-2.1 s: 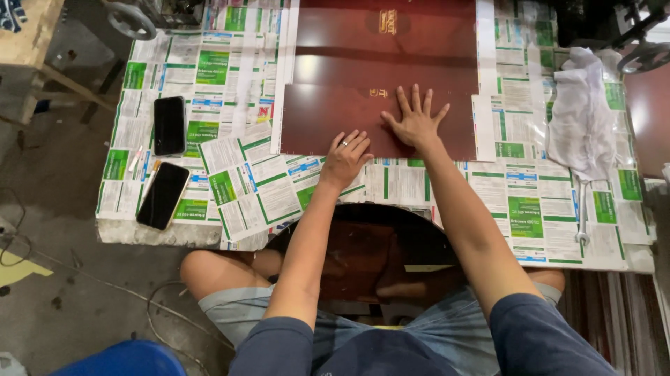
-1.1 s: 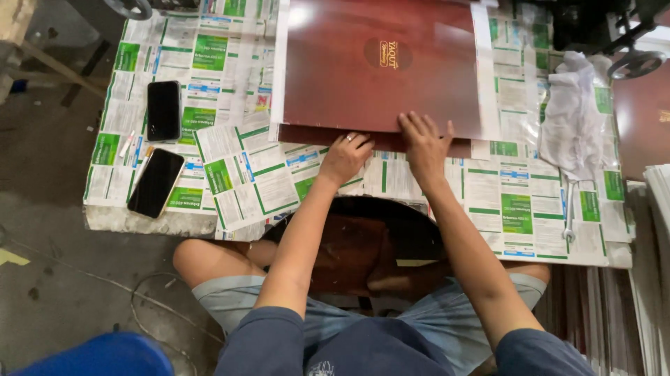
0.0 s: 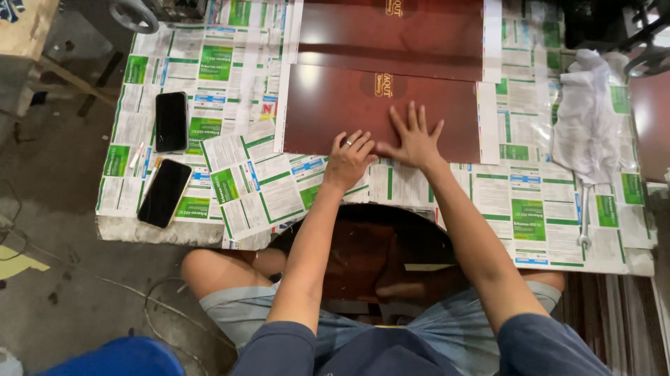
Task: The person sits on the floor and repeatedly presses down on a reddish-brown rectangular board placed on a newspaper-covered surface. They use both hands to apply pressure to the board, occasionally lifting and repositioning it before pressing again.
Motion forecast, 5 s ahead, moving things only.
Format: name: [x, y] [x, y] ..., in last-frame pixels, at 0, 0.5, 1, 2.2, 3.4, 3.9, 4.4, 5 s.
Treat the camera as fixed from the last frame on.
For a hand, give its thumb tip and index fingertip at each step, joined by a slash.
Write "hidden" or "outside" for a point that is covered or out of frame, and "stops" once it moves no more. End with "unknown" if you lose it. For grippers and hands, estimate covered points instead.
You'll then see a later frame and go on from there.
reddish-brown printed sheet: [382, 86] [390, 77] [393, 69] [392, 24] hidden hidden hidden hidden
reddish-brown printed sheet: hidden [383, 139] [383, 139] [383, 139] [395, 67] [395, 53] [391, 46] hidden
reddish-brown printed sheet: hidden hidden hidden hidden [381, 140] [381, 140] [381, 140] [384, 98]
left hand: [377, 157]/[372, 141] [373, 165]/[375, 150] [378, 156]/[378, 144] [378, 154]/[373, 134] [377, 158]/[375, 146] [377, 159]/[375, 142] [381, 161]/[378, 144] [374, 166]/[381, 154]
right hand: [379, 145]/[395, 108] [423, 116]/[417, 106] [391, 161]/[404, 131] [389, 130]/[408, 99] [399, 148]/[403, 124] [388, 145]/[403, 117] [390, 118]/[408, 89] [384, 192]/[391, 142]

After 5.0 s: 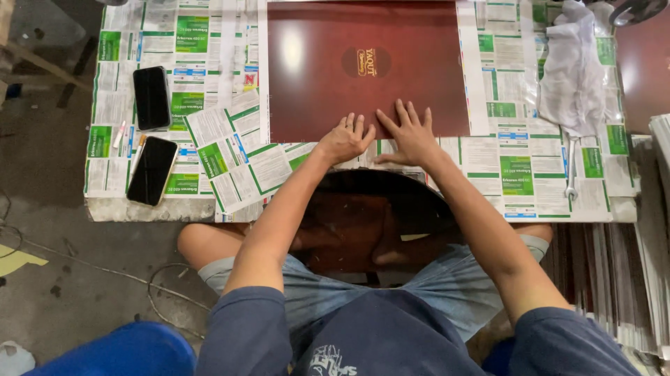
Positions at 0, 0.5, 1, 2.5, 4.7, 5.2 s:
reddish-brown printed sheet: [366, 63] [366, 80] [363, 88] [364, 4] hidden hidden
left hand: [362, 137]/[368, 124] [353, 132]/[359, 122] [361, 170]/[365, 163] [367, 174]/[362, 137] [389, 182]/[375, 146] outside
right hand: [374, 162]/[378, 110] [380, 154]/[380, 122] [395, 138]/[388, 131] [359, 67]/[376, 35] unknown

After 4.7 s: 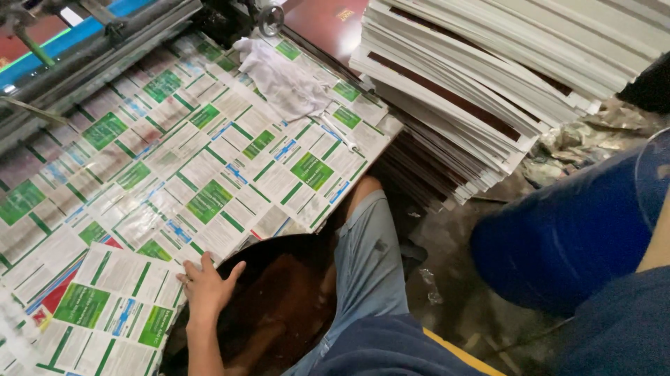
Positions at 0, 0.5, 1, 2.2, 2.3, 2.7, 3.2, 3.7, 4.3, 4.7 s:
stack of reddish-brown printed sheets: hidden hidden [461, 32] [169, 269] [172, 275] [177, 272] [184, 282] [190, 287] [193, 286] [194, 290]
left hand: [242, 264]/[206, 251] [331, 91]/[323, 78] unknown

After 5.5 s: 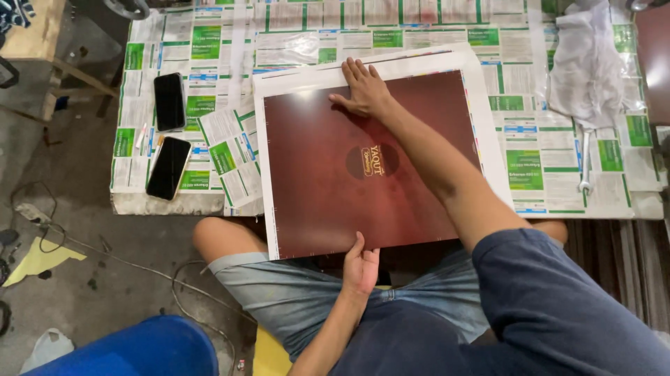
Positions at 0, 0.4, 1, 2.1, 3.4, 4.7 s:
stack of reddish-brown printed sheets: [372, 161] [368, 150] [367, 149] [363, 155] [363, 39] [352, 64]
left hand: [357, 234]/[360, 219] [353, 225]/[361, 214] [356, 230]/[363, 223] [351, 218]/[354, 207] [352, 106]/[352, 117] [367, 149]/[372, 134]
right hand: [329, 97]/[344, 60] [331, 79]/[351, 50] [336, 95]/[356, 58] [411, 186]/[406, 207] [404, 99]/[400, 103] [383, 120]/[388, 94]

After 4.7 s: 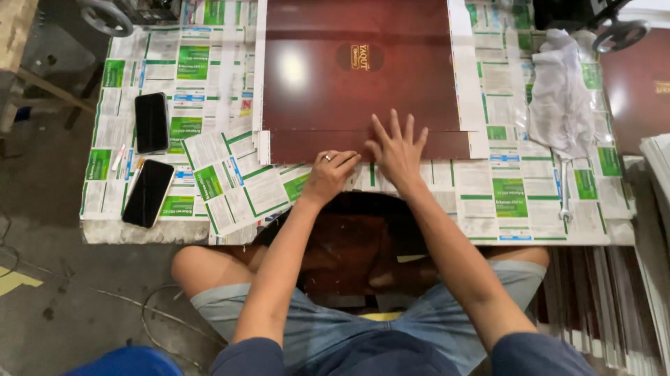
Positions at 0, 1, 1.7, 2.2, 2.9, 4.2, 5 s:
reddish-brown printed sheet: [359, 56] outside outside hidden hidden hidden hidden
reddish-brown printed sheet: hidden [364, 84] [363, 58] [358, 57] outside hidden hidden
reddish-brown printed sheet: hidden hidden hidden hidden [365, 79] [364, 63] [356, 11]
left hand: [351, 171]/[356, 157] [338, 164]/[352, 147] [348, 166]/[355, 145] [344, 163]/[355, 145] [343, 158]/[355, 144] [348, 167]/[361, 148] [343, 170]/[360, 151]
right hand: [367, 143]/[372, 118] [360, 123]/[372, 89] [396, 113]/[386, 100] [362, 151]/[371, 122] [354, 94]/[368, 64] [374, 143]/[373, 120] [356, 101]/[370, 70]

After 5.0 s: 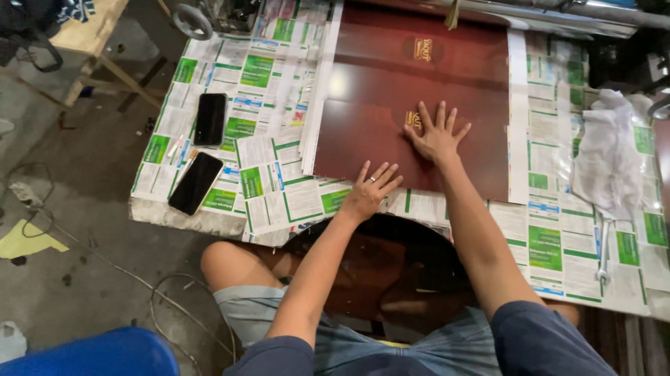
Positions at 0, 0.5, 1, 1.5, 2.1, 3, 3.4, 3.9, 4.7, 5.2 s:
reddish-brown printed sheet: [422, 49] [431, 26] [431, 26] hidden hidden hidden hidden hidden hidden hidden
reddish-brown printed sheet: [414, 120] [414, 120] [427, 87] [416, 87] [421, 47] [428, 27] hidden hidden hidden hidden
reddish-brown printed sheet: hidden hidden hidden hidden [412, 120] [425, 103] [421, 96] [422, 68] [438, 36] [438, 36]
reddish-brown printed sheet: hidden hidden hidden hidden hidden hidden hidden [418, 131] [418, 131] [430, 107]
right hand: [404, 130]/[422, 104] [403, 188]/[411, 156] [436, 144]/[432, 138] [406, 172]/[421, 144] [405, 129]/[422, 103] [444, 152]/[433, 137] [400, 187]/[415, 157] [402, 156]/[418, 128] [405, 195]/[407, 162] [442, 159]/[433, 145]

